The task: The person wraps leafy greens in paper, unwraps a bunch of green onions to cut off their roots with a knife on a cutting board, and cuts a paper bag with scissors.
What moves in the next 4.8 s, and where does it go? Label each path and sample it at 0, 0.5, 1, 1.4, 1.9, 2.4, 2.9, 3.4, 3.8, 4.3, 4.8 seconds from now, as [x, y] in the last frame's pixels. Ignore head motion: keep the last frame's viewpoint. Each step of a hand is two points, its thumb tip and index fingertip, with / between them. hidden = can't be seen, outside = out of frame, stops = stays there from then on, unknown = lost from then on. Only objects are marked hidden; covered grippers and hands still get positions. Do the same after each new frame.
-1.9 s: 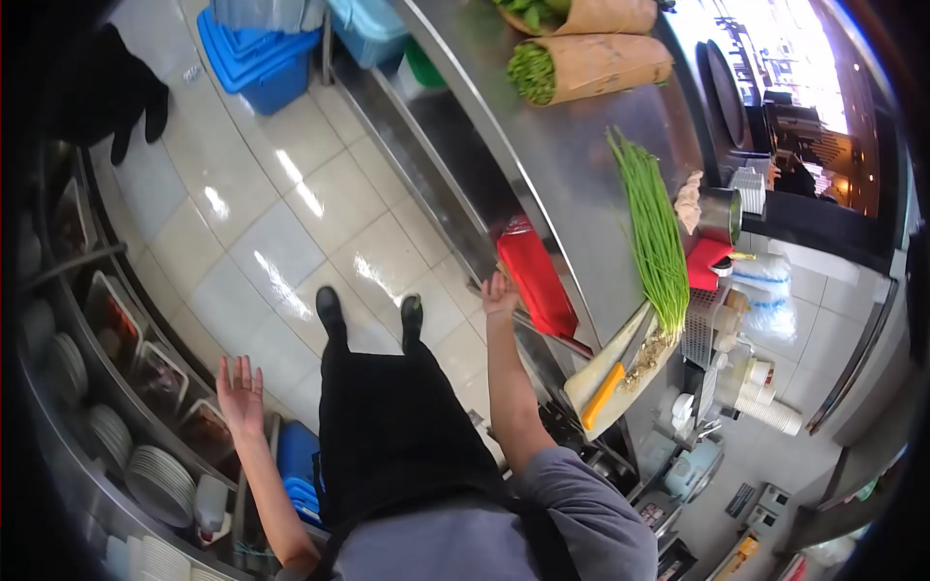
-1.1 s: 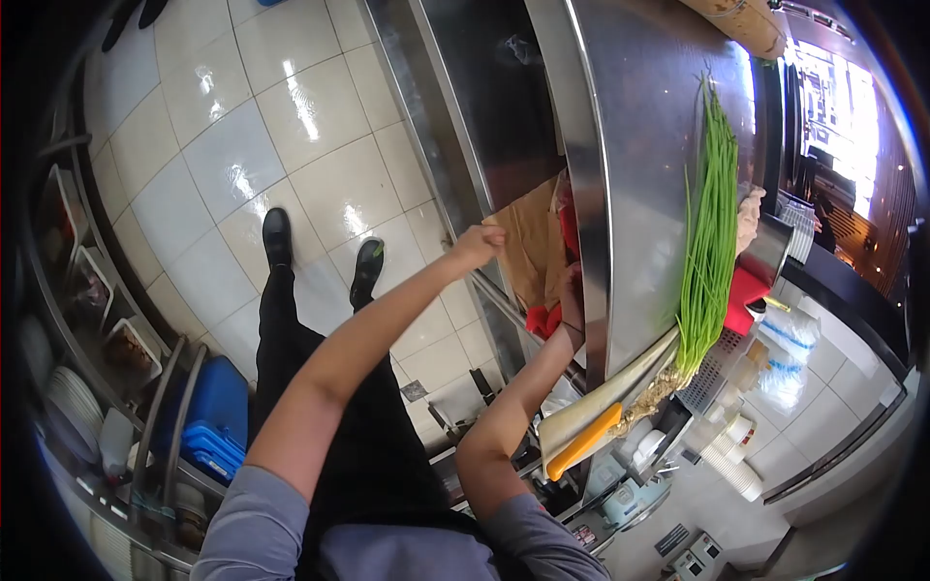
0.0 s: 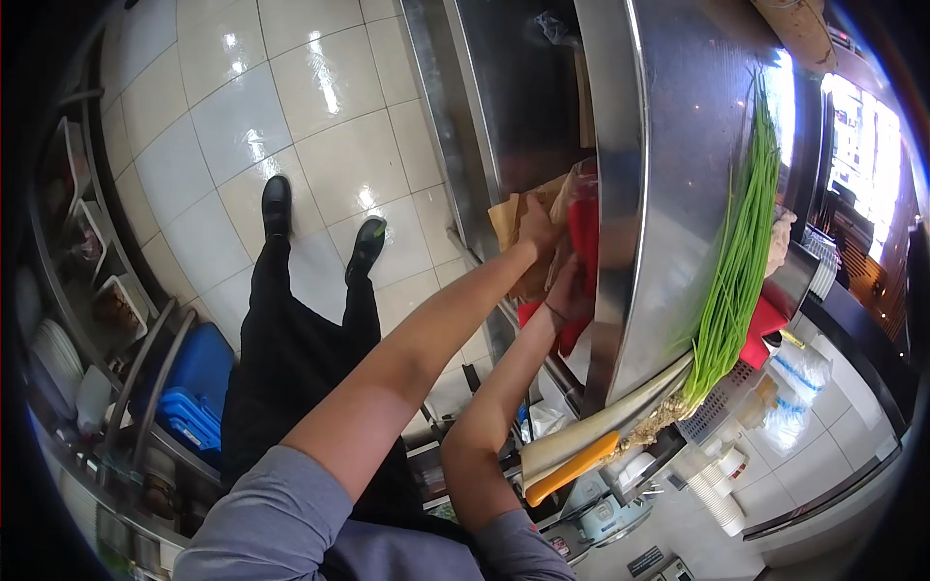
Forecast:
brown paper bag: [532, 232] [525, 247] [68, 179] hidden hidden hidden hidden hidden hidden hidden hidden
red plastic tray: [581, 247] [566, 308] [537, 240] [537, 240] [537, 240] [537, 240] hidden hidden hidden hidden hidden
small green vegetable scrap: [378, 229] [378, 229] [389, 244] [398, 257] [333, 74] outside hidden hidden hidden hidden hidden
left hand: [575, 227]/[553, 206] [483, 276]/[497, 255] unknown
right hand: [612, 287]/[611, 255] [614, 297]/[616, 269] [395, 278]/[397, 269] [367, 289]/[370, 273] [373, 219]/[380, 219] outside unknown

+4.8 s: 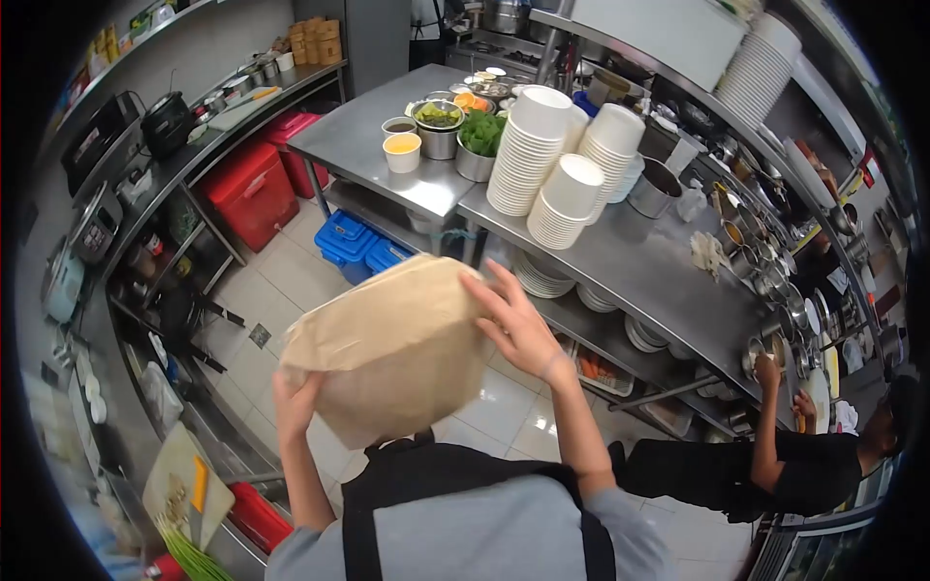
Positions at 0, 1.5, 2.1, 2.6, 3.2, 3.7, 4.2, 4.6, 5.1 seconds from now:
brown paper bag: [389, 349] [324, 128] [326, 141] [327, 127] [301, 110] [299, 108] [298, 111] [304, 104] [306, 107]
black-handled scissors: hidden hidden [383, 67] [340, 113] [336, 140] [321, 143] [318, 139] stops
left hand: [324, 368]/[321, 350] [330, 104]/[336, 99] [354, 115]/[358, 115] [349, 95]/[349, 96] [330, 75]/[337, 76] [329, 77]/[336, 78] [326, 81]/[333, 83] stops
right hand: [493, 319]/[479, 281] [524, 92]/[527, 89] [384, 64]/[392, 57] [330, 120]/[323, 127] [320, 151]/[326, 151] [301, 148]/[320, 159] [301, 142]/[315, 156] stops

